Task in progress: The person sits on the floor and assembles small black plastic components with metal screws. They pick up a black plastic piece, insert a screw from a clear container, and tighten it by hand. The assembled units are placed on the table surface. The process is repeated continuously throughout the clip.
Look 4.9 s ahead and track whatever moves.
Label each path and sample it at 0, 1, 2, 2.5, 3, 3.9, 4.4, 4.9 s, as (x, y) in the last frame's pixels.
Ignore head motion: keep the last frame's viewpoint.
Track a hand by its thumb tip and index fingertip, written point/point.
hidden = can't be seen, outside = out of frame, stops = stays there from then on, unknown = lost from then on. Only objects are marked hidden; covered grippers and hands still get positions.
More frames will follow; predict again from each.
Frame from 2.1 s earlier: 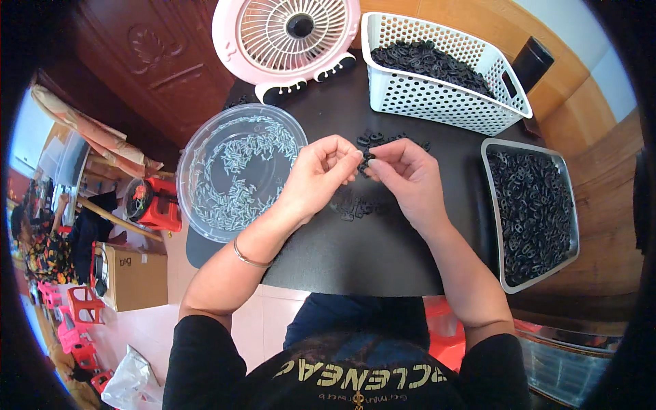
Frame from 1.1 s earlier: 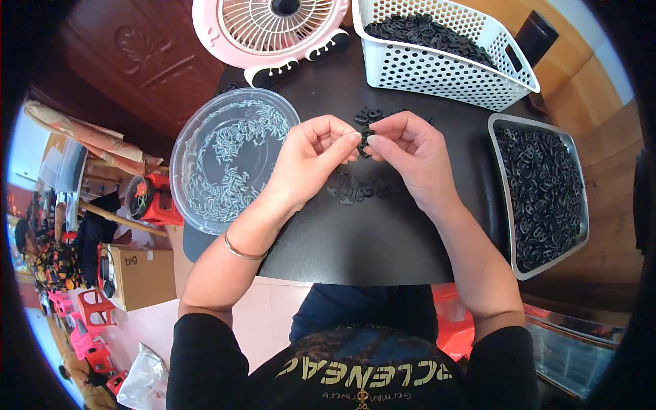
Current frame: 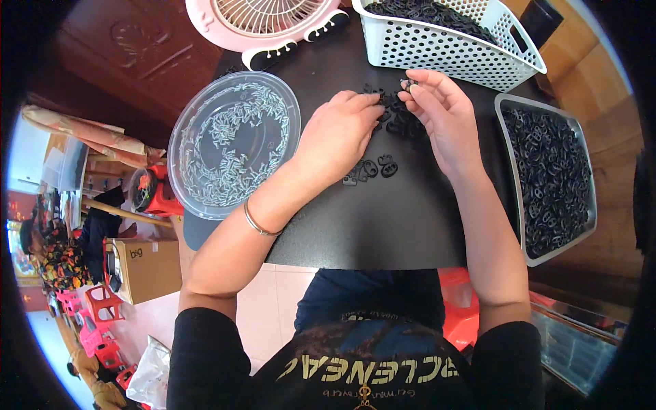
small black plastic insert: (407, 85) (383, 108) (376, 110) (373, 114) (376, 111) stops
small black plastic housing: hidden (361, 99) (370, 106) (367, 108) (370, 104) stops
left hand: (369, 124)/(380, 107) (352, 101)/(359, 87) (363, 111)/(368, 98) (362, 116)/(365, 95) (360, 110)/(363, 92) (366, 113)/(360, 83) (365, 113)/(365, 97) (363, 111)/(365, 102)
right hand: (417, 86)/(411, 77) (388, 112)/(388, 99) (383, 117)/(382, 106) (380, 120)/(380, 109) (384, 113)/(387, 104) stops

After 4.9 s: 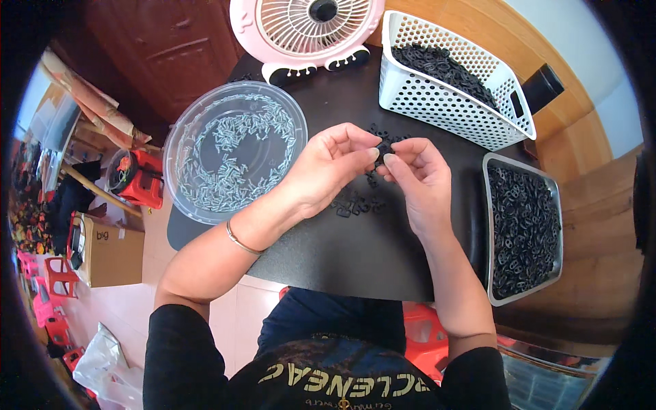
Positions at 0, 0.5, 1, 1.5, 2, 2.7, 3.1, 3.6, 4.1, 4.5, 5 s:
small black plastic insert: (384, 153) (380, 163) (381, 166) (383, 163) (386, 170) hidden hidden hidden hidden hidden hidden
small black plastic housing: (383, 150) (380, 163) (381, 166) (383, 163) (386, 170) hidden hidden hidden hidden hidden hidden
small metal screws: hidden hidden hidden hidden hidden hidden hidden hidden hidden (332, 136) (383, 161)
left hand: (373, 152)/(376, 144) (369, 154)/(368, 135) (371, 159)/(369, 137) (372, 155)/(371, 134) (374, 161)/(375, 137) (273, 114)/(278, 106) (251, 139)/(255, 135) (250, 135)/(256, 132) (243, 160)/(244, 156) (323, 143)/(322, 135) (376, 165)/(381, 157)
right hand: (389, 159)/(392, 147) (372, 178)/(377, 148) (371, 179)/(376, 155) (370, 177)/(376, 151) (376, 179)/(381, 157) (467, 70)/(479, 50) (449, 137)/(452, 123) (437, 144)/(436, 131) (431, 146)/(430, 137) (422, 166)/(424, 161) (408, 194)/(408, 186)

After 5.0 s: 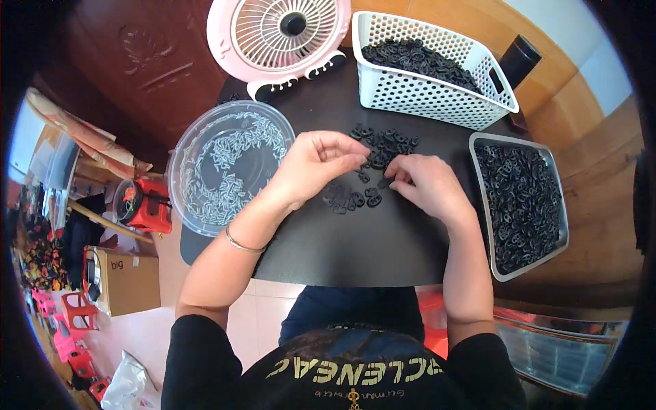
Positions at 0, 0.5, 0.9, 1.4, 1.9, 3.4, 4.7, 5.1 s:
small black plastic insert: hidden hidden (370, 180) (371, 152) (374, 151) (366, 157) (381, 138) (387, 138)
left hand: (361, 162)/(365, 153) (357, 154)/(361, 144) (358, 154)/(364, 150) (354, 149)/(359, 145) (352, 150)/(352, 138) (360, 154)/(359, 157) unknown
right hand: (399, 185)/(398, 177) (397, 181)/(391, 176) (379, 184)/(378, 177) (384, 153)/(380, 142) (381, 158)/(379, 138) (374, 157)/(374, 150) (388, 141)/(381, 135) (396, 136)/(390, 130)

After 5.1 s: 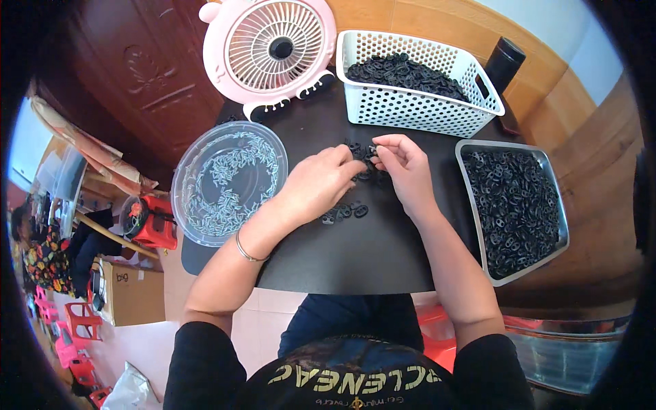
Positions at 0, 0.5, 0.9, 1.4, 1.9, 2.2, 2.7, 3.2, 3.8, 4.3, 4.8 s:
small black plastic insert: (373, 151) (375, 150) (372, 153) (360, 163) (363, 158) (360, 161) (361, 162) (361, 163) (361, 162) (359, 161) (358, 169)
small black plastic housing: hidden hidden hidden (352, 157) (351, 156) (351, 155) (355, 157) (356, 159) (357, 160) (357, 159) (358, 169)
left hand: (350, 185)/(361, 169) (363, 222)/(366, 207) (357, 208)/(365, 198) (341, 158)/(343, 155) (346, 162)/(346, 148) (342, 160)/(342, 148) (348, 165)/(346, 150) (351, 166)/(349, 152) (353, 168)/(350, 157) (348, 162)/(349, 154) (346, 163)/(351, 150)
right hand: (381, 148)/(376, 143) (382, 149)/(378, 143) (380, 152)/(375, 145) (369, 163)/(362, 155) (371, 161)/(366, 153) (367, 165)/(365, 155) (368, 164)/(368, 156) (368, 165)/(368, 156) (367, 164)/(368, 158) (365, 167)/(365, 155) (353, 184)/(355, 157)

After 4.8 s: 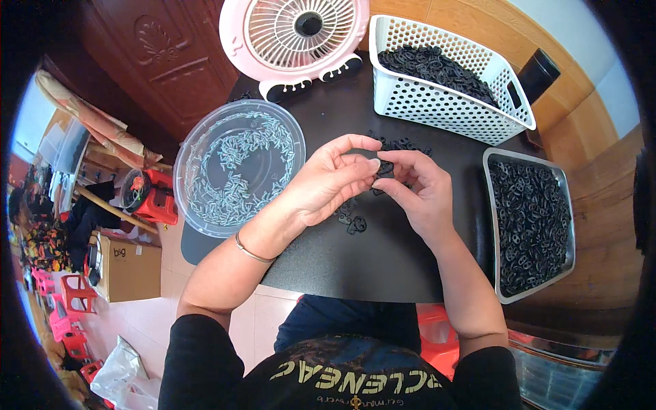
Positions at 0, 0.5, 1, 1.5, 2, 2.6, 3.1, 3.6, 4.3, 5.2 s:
small black plastic insert: hidden hidden hidden hidden hidden hidden (362, 184) (381, 168) stops
left hand: (373, 160)/(378, 146) (372, 166)/(375, 147) (372, 165)/(376, 147) (374, 164)/(377, 146) (372, 162)/(376, 144) (362, 167)/(365, 158) (267, 158)/(272, 147) (265, 164)/(271, 157) (277, 165)/(283, 161) (268, 175)/(266, 172)
right hand: (377, 185)/(382, 155) (377, 186)/(381, 160) (375, 188)/(380, 164) (375, 187)/(380, 160) (376, 183)/(380, 160) (397, 154)/(395, 145) (372, 191)/(370, 182) (390, 169)/(388, 162) stops

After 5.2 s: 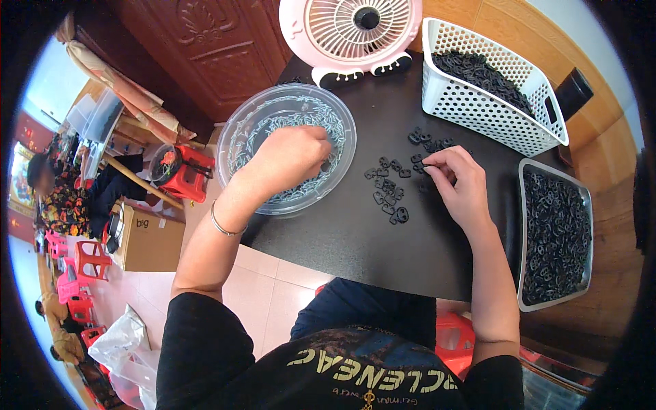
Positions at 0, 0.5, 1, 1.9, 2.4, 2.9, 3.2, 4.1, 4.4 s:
small black plastic insert: (423, 165) (422, 165) (422, 166) (433, 155) stops
small metal screws: hidden (305, 144) (297, 137) (426, 152) (430, 154) (425, 153) stops
left hand: (315, 158)/(314, 155) (299, 144)/(303, 140) (297, 136)/(295, 135) (419, 148)/(419, 137) (423, 156)/(420, 138) (422, 149)/(422, 155) (422, 153)/(425, 153) (422, 148)/(424, 143) (421, 149)/(420, 158)

